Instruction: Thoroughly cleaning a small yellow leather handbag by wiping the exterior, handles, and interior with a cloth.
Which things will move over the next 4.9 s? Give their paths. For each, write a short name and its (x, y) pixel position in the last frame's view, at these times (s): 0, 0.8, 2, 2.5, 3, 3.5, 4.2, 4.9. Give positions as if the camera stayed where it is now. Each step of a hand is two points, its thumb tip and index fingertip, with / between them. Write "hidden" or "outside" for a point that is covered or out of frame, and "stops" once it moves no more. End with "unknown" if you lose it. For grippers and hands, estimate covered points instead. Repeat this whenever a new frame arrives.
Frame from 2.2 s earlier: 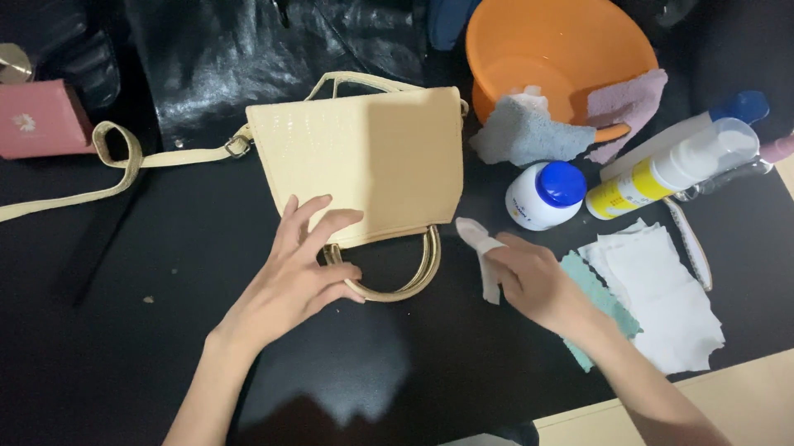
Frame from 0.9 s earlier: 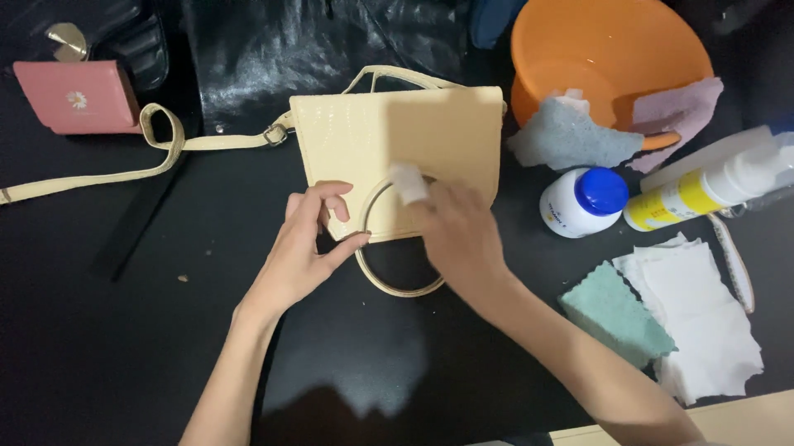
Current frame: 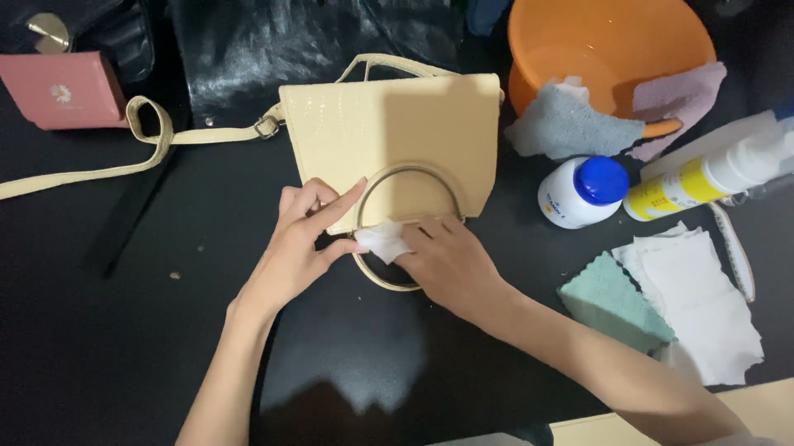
small yellow leather handbag: (392, 151) (392, 152) (396, 153) (393, 151) (393, 151) (392, 150) (391, 150) (405, 133)
crumpled white wipe: (383, 240) (352, 255) (489, 248) (480, 209) (474, 246) (399, 274) (471, 258) (544, 220)
left hand: (361, 251)/(366, 186) (356, 235)/(348, 201) (375, 248)/(376, 217) (371, 241)/(373, 218) (364, 234)/(372, 213) (364, 236)/(368, 207) (372, 238)/(370, 191) (385, 197)/(363, 151)
right hand: (403, 255)/(410, 266) (345, 241)/(356, 248) (489, 265)/(480, 239) (490, 227)/(478, 239) (474, 266)/(484, 275) (400, 301)/(407, 291) (488, 284)/(462, 272) (548, 239)/(550, 213)

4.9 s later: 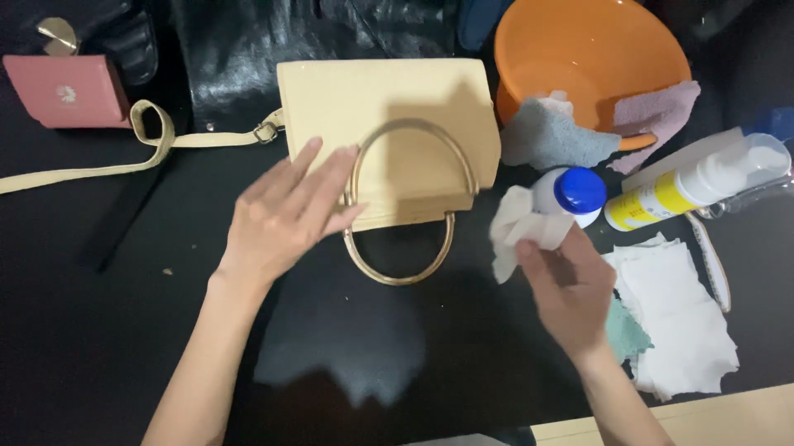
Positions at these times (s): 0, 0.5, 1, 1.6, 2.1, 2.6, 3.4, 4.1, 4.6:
small yellow leather handbag: (390, 142) (396, 110) (359, 179) (372, 185) (373, 200) (380, 205) (343, 156) (324, 173) (334, 178)
crumpled white wipe: (521, 228) (472, 184) (444, 104) (420, 222) (420, 249) (374, 225) (396, 227) (421, 230) hidden
left hand: (370, 203)/(348, 158) (335, 57)/(321, 72) (294, 128)/(287, 146) (278, 129)/(289, 140) (280, 128)/(292, 144) (300, 142)/(309, 151) (353, 84)/(354, 70) (322, 116)/(308, 99) (266, 134)/(264, 131)
right hand: (524, 246)/(527, 222) (470, 196)/(469, 191) (442, 119)/(459, 109) (454, 233)/(449, 245) (445, 266)/(443, 274) (335, 236)/(319, 213) (401, 200)/(381, 229) (317, 199)/(309, 200) (366, 147)/(321, 175)

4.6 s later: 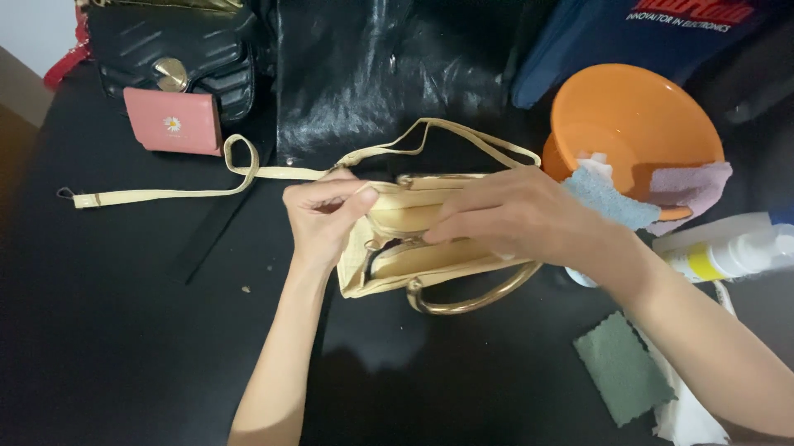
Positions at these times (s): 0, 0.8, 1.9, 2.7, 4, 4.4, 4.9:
small yellow leather handbag: (434, 235) (429, 253) (430, 266) (419, 256) (401, 234) (403, 222) (425, 222)
crumpled white wipe: hidden hidden (540, 338) (512, 327) (539, 278) (582, 269) (568, 232)
left hand: (374, 190)/(371, 187) (338, 187)/(340, 192) (353, 216)/(354, 204) (332, 224)/(336, 211) (356, 238)/(333, 198) (351, 212)/(332, 170) (424, 227)/(398, 163)
right hand: (467, 214)/(434, 238) (596, 236)/(574, 232) (492, 305)/(481, 284) (475, 291)/(472, 271) (496, 231)/(489, 230) (549, 202)/(537, 203) (547, 163)/(547, 168)

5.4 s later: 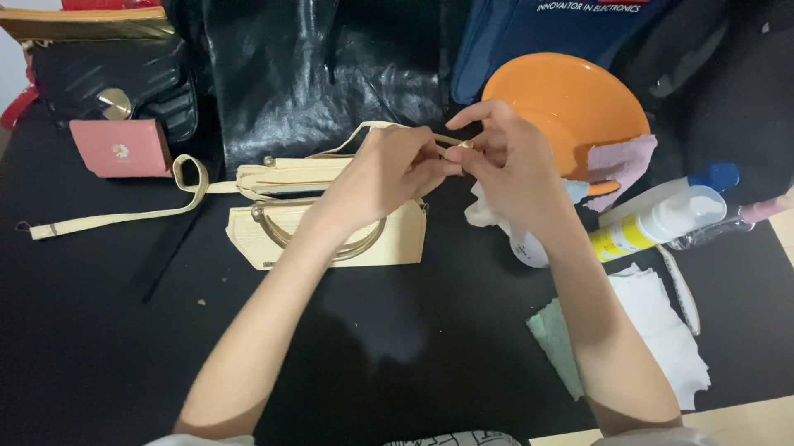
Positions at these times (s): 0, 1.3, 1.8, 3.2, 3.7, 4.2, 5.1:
small yellow leather handbag: (333, 216) (330, 213) (332, 213) (360, 209) (367, 192) (365, 204) (367, 216)
crumpled white wipe: (486, 211) (504, 248) (505, 253) (446, 278) (496, 266) (394, 216) (357, 223)
left hand: (456, 166)/(431, 175) (421, 173)/(412, 175) (254, 184)/(232, 189) (294, 197)/(295, 190) (325, 230)/(317, 196) (335, 260)/(318, 195) (340, 279)/(316, 201)
right hand: (449, 150)/(452, 125) (464, 174)/(462, 202) (462, 196)/(460, 211) (413, 200)/(428, 185) (471, 211)/(476, 180) (414, 202)/(412, 201) (377, 230)/(363, 216)

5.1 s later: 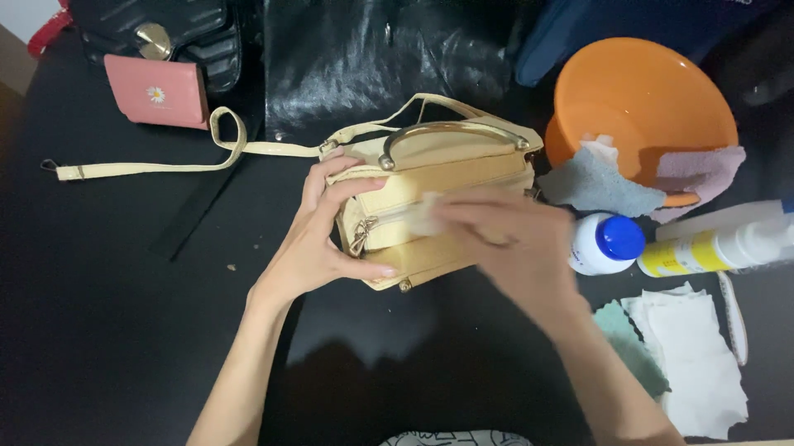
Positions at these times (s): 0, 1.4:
small yellow leather handbag: (434, 208) (436, 173)
crumpled white wipe: (426, 216) (644, 273)
left hand: (394, 273)/(381, 185) (375, 225)/(366, 136)
right hand: (446, 226)/(434, 210) (650, 270)/(661, 235)

